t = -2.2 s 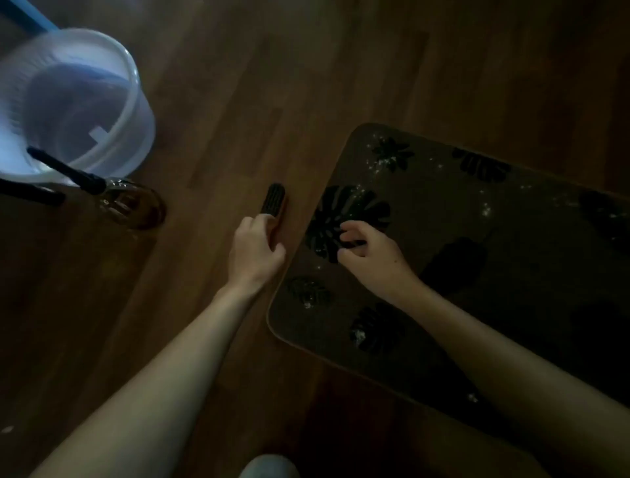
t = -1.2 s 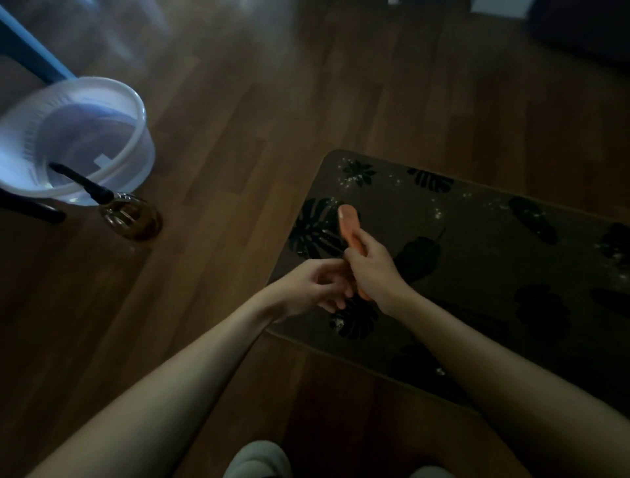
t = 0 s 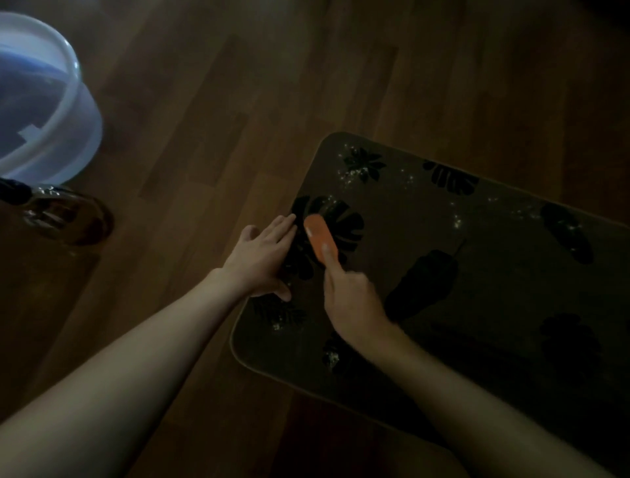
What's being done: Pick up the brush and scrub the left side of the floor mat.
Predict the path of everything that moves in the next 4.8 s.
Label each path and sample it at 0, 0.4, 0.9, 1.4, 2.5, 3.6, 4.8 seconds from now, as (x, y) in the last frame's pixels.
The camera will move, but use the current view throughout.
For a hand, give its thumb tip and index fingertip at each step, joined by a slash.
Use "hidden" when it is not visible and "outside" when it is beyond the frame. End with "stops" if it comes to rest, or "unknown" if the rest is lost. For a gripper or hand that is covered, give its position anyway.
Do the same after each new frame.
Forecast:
orange scrub brush: (323, 243) (318, 222) (328, 276) (406, 302) (395, 326) (268, 334) (305, 348)
left hand: (287, 293)/(295, 221) (288, 293)/(286, 224) (279, 350)/(283, 279) (321, 412)/(361, 337) (303, 389)/(327, 310) (251, 379)/(249, 315) (274, 383)/(252, 317)
right hand: (326, 273)/(329, 236) (321, 240)/(322, 214) (332, 302)/(336, 268) (406, 328)/(415, 294) (394, 353)/(406, 319) (270, 366)/(279, 326) (308, 375)/(315, 337)

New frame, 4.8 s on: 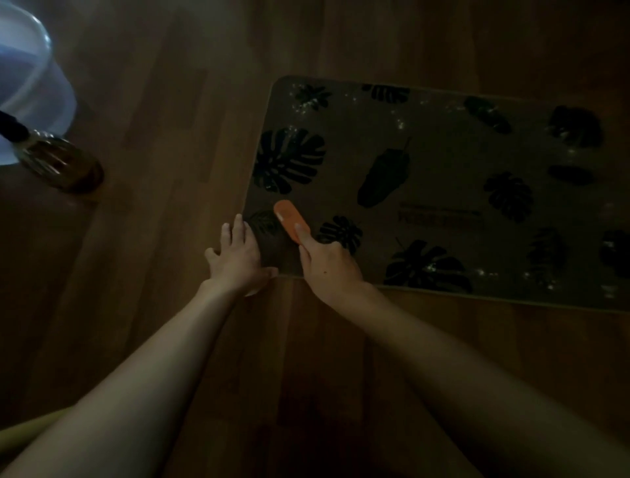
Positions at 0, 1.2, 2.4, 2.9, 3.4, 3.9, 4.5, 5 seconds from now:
orange scrub brush: (294, 225) (335, 240) (344, 240) (398, 258) (331, 248) (332, 253) (330, 260) (406, 264)
left hand: (275, 270)/(245, 221) (307, 273)/(295, 226) (331, 271)/(307, 223) (339, 277)/(308, 227) (313, 276)/(301, 226) (302, 276)/(285, 232) (299, 274)/(289, 228) (330, 281)/(315, 224)
right hand: (301, 244)/(301, 218) (341, 261)/(343, 230) (334, 267)/(347, 231) (404, 282)/(410, 249) (332, 273)/(335, 242) (336, 270)/(335, 238) (333, 283)/(332, 248) (409, 284)/(414, 252)

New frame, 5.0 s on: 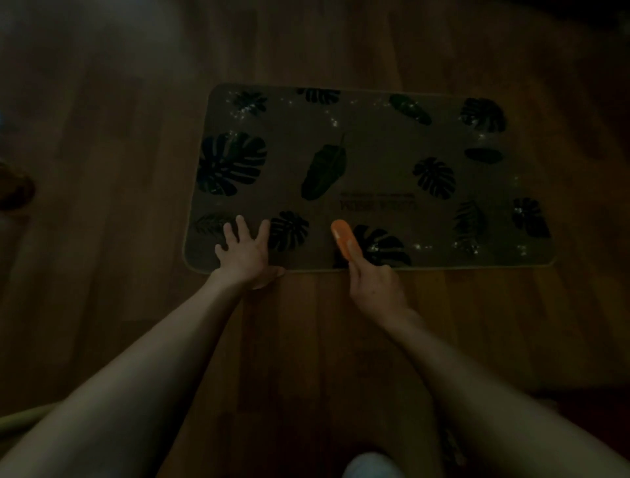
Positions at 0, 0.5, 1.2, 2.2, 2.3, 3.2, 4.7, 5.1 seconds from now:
orange scrub brush: (348, 244) (317, 242) (348, 241) (379, 244) (377, 249) (392, 255) (437, 245) (407, 246)
left hand: (281, 269)/(261, 218) (296, 265)/(274, 220) (312, 266)/(283, 217) (348, 273)/(345, 230) (343, 273)/(345, 230) (343, 283)/(341, 237) (385, 261)/(385, 222) (385, 268)/(374, 227)
right hand: (351, 262)/(353, 233) (317, 264)/(318, 231) (349, 263)/(352, 231) (379, 259)/(381, 232) (377, 268)/(380, 236) (391, 275)/(394, 245) (439, 263)/(441, 237) (408, 270)/(407, 235)

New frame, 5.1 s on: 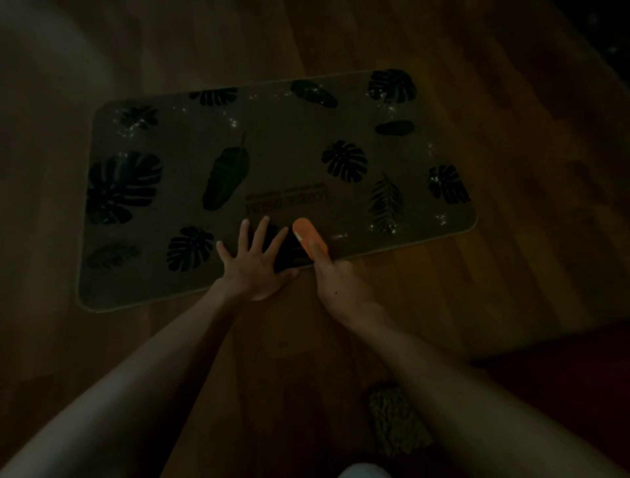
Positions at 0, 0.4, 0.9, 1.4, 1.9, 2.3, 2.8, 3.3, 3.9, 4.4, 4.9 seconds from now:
orange scrub brush: (312, 241) (334, 238) (365, 226) (338, 218) (318, 225) (334, 247) (337, 225) (356, 230) (383, 209) (394, 232) (403, 235)
left hand: (299, 267)/(284, 227) (298, 266)/(286, 225) (296, 268)/(280, 227) (296, 269)/(279, 226) (295, 270)/(278, 226) (294, 271)/(278, 227) (292, 271)/(279, 223) (327, 250)/(314, 217) (363, 262)/(351, 215) (371, 247)/(353, 211) (370, 247)/(359, 204)
right hand: (317, 266)/(310, 230) (334, 256)/(335, 224) (365, 243)/(369, 215) (336, 231)/(339, 204) (321, 242)/(320, 213) (334, 268)/(333, 240) (339, 241)/(338, 216) (359, 245)/(351, 210) (382, 223)/(385, 198) (394, 250)/(398, 220) (399, 253)/(408, 221)

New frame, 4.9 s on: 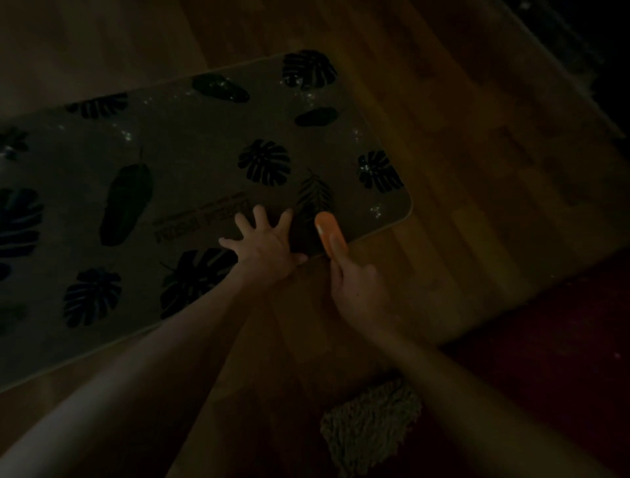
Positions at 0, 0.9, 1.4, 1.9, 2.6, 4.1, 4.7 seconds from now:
orange scrub brush: (333, 239) (345, 234) (361, 230) (394, 211) (403, 206) (372, 215) (358, 215)
left hand: (305, 254)/(286, 209) (305, 256)/(288, 214) (321, 247)/(307, 208) (341, 254)/(330, 208) (341, 253)/(327, 209) (289, 265)/(269, 221) (287, 268)/(271, 222)
right hand: (331, 259)/(335, 223) (345, 254)/(345, 214) (360, 250)/(365, 219) (393, 228)/(403, 193) (398, 214)/(404, 191) (370, 232)/(378, 201) (361, 231)/(364, 200)

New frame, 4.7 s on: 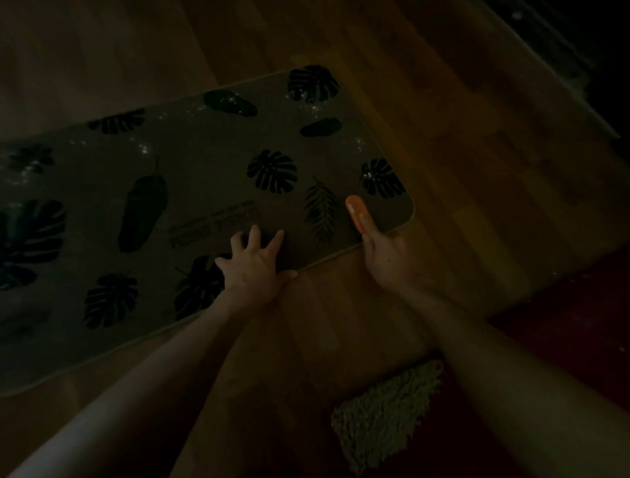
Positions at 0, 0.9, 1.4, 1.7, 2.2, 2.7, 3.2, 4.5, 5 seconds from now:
orange scrub brush: (362, 218) (344, 227) (269, 261) (324, 238) (214, 286) (255, 260) (199, 287) (121, 288) (87, 297)
left hand: (295, 270)/(279, 227) (255, 286)/(240, 241) (250, 287)/(232, 241) (227, 304)/(221, 256) (175, 318)/(168, 279) (178, 326)/(174, 286) (145, 330)/(161, 289) (94, 346)/(59, 306) (83, 355)/(47, 313)
right hand: (365, 233)/(368, 204) (345, 245)/(351, 211) (268, 287)/(267, 250) (323, 255)/(328, 223) (219, 308)/(211, 274) (257, 281)/(256, 248) (205, 305)/(198, 274) (129, 300)/(118, 274) (98, 309)/(82, 280)

